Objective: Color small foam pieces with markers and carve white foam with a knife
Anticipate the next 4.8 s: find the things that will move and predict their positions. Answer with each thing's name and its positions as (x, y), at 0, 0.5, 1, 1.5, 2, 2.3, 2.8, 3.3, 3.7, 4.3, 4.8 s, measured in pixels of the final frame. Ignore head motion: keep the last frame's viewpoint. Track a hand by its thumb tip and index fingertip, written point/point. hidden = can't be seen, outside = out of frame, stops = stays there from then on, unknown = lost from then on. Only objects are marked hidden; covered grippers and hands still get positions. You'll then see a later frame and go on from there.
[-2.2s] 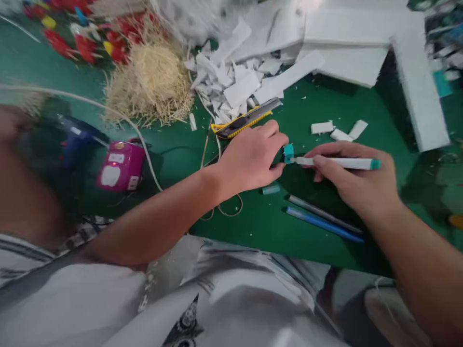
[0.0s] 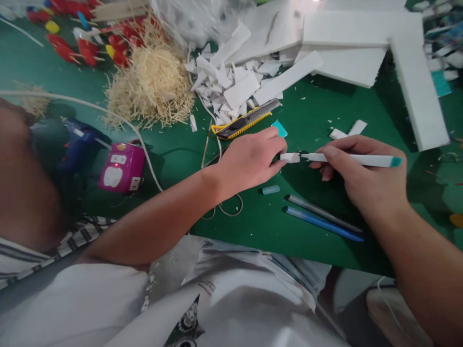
right hand: (318, 150)/(319, 155) (319, 149)/(319, 154) (317, 150)/(319, 157) (315, 149)/(320, 156) (318, 151)/(320, 157) (316, 151)/(319, 157) (315, 153)/(318, 160) (316, 151)/(317, 157) (311, 153)/(314, 158) (312, 151)/(315, 156) (312, 156)/(315, 165)

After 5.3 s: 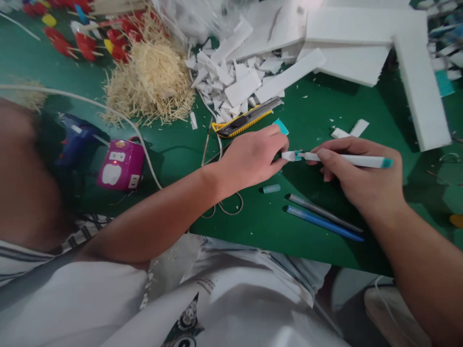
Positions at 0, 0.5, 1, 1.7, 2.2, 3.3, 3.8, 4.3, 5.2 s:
left hand: (282, 157)/(278, 155) (282, 157)/(278, 155) (283, 156)/(277, 155) (281, 161)/(279, 154) (279, 159)/(277, 155) (279, 159)/(277, 156) (279, 159)/(277, 156) (280, 159)/(277, 155) (291, 170)/(274, 150)
right hand: (315, 152)/(316, 156) (312, 154)/(314, 162) (315, 149)/(315, 157) (315, 151)/(322, 151) (316, 151)/(315, 152) (316, 155)/(318, 162) (315, 155)/(317, 162) (321, 152)/(319, 157) (329, 150)/(323, 156)

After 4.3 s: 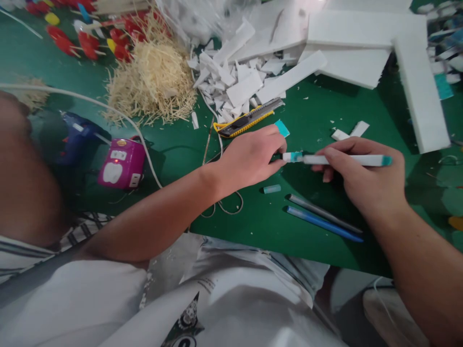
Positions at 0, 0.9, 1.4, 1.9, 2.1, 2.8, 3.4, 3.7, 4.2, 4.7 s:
white marker with teal end: (344, 160) (352, 159) (353, 159) (367, 156) (365, 156) (348, 160) (342, 158) (341, 156) (343, 161) (342, 161)
small foam rectangle, white to teal: (292, 157) (286, 159) (288, 160) (292, 152) (285, 147) (289, 157) stops
left hand: (280, 160)/(278, 156) (291, 171)/(275, 150) (283, 166)/(278, 152) (279, 155)/(273, 161) (268, 148)/(270, 148) (276, 161)/(278, 154) (276, 158)/(278, 155) stops
right hand: (321, 153)/(319, 158) (329, 151)/(323, 157) (330, 149)/(323, 156) (342, 146)/(335, 152) (342, 145)/(335, 152) (325, 151)/(322, 157) (319, 151)/(316, 155) (317, 148)/(316, 151) (314, 153)/(312, 160) (313, 154)/(312, 161)

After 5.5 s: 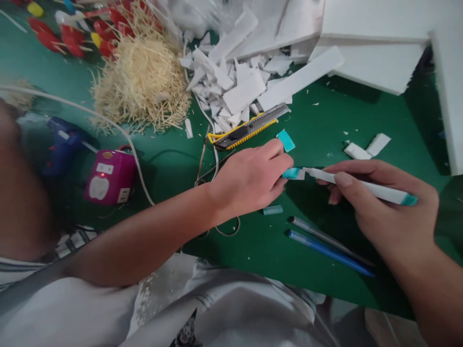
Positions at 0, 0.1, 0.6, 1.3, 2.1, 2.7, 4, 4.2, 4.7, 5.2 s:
white marker with teal end: (359, 186) (361, 195) (367, 190) (366, 194) (371, 194) stops
right hand: (332, 176)/(327, 178) (329, 179)/(325, 188) (335, 175)/(329, 180) (332, 176)/(328, 184) (336, 177)/(330, 188) (339, 175)/(333, 184) stops

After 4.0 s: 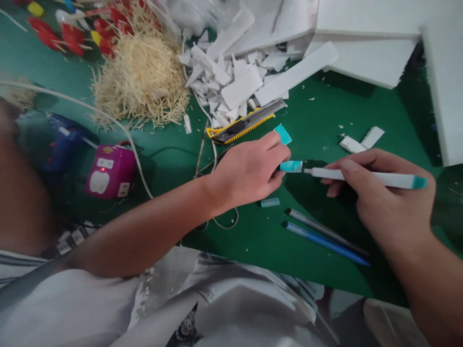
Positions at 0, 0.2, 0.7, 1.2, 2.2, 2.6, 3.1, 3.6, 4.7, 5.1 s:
white marker with teal end: (365, 177) (367, 179) (366, 179) (364, 178) (363, 175) (364, 174) (362, 172) (460, 134) (358, 166) (347, 170)
small foam rectangle, white to teal: (291, 167) (292, 166) (292, 167) (292, 168) (291, 166) (292, 167) (291, 166) (292, 166) (286, 146) (284, 146)
small white foam rectangle: (352, 145) (352, 145) (352, 145) (352, 145) (352, 145) (352, 145) (352, 145) (352, 145) (313, 177) (304, 181)
left hand: (276, 168)/(278, 164) (276, 168)/(277, 164) (276, 168)/(277, 165) (276, 169)/(277, 164) (275, 168)/(277, 165) (275, 167)/(277, 164) (276, 168)/(278, 164) (278, 167)/(278, 165) (276, 154)/(278, 144) (293, 180)/(290, 175)
right hand: (336, 164)/(331, 173) (335, 164)/(329, 175) (335, 165)/(330, 177) (335, 164)/(330, 175) (336, 161)/(332, 171) (339, 162)/(332, 172) (337, 161)/(330, 169) outside/(432, 105) (326, 180)/(314, 168) (319, 182)/(300, 173)

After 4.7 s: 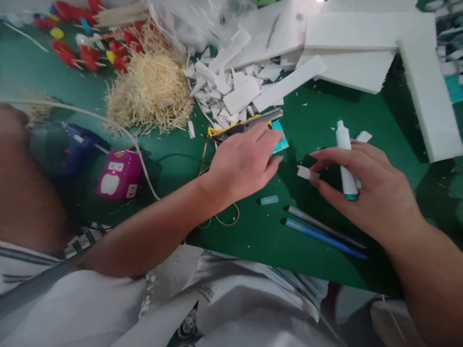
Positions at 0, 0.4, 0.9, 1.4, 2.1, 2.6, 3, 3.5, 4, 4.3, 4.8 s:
white marker with teal end: (346, 162) (336, 165) (385, 164) (364, 179) (390, 167) (379, 172) (378, 173) (374, 176) (375, 176) (374, 177) (379, 185)
small white foam rectangle: (307, 173) (299, 177) (290, 169) (289, 170) (291, 171) (291, 171) (293, 174) (293, 161) stops
translucent teal marker cap: (269, 200) (269, 200) (269, 200) (269, 200) (269, 200) (284, 183) (287, 177) (293, 167) (304, 173) (311, 174) (318, 183)
left hand: (272, 154)/(275, 145) (289, 178)/(287, 173) (277, 170)/(274, 168) (277, 170)/(273, 168) (268, 207)/(253, 199) (279, 183)/(277, 178) (278, 177)/(278, 182) (284, 167)/(301, 159) (295, 173)/(304, 160) (307, 178)/(302, 170) (317, 187)/(308, 184)
right hand: (319, 177)/(306, 165) (312, 178)/(294, 169) (380, 154)/(363, 131) (323, 164)/(328, 168) (352, 136)/(356, 158) (337, 155)/(339, 164) (338, 157)/(337, 165) (339, 157)/(335, 167) (348, 167)/(339, 170) (346, 169)/(337, 171) (347, 186)/(346, 179)

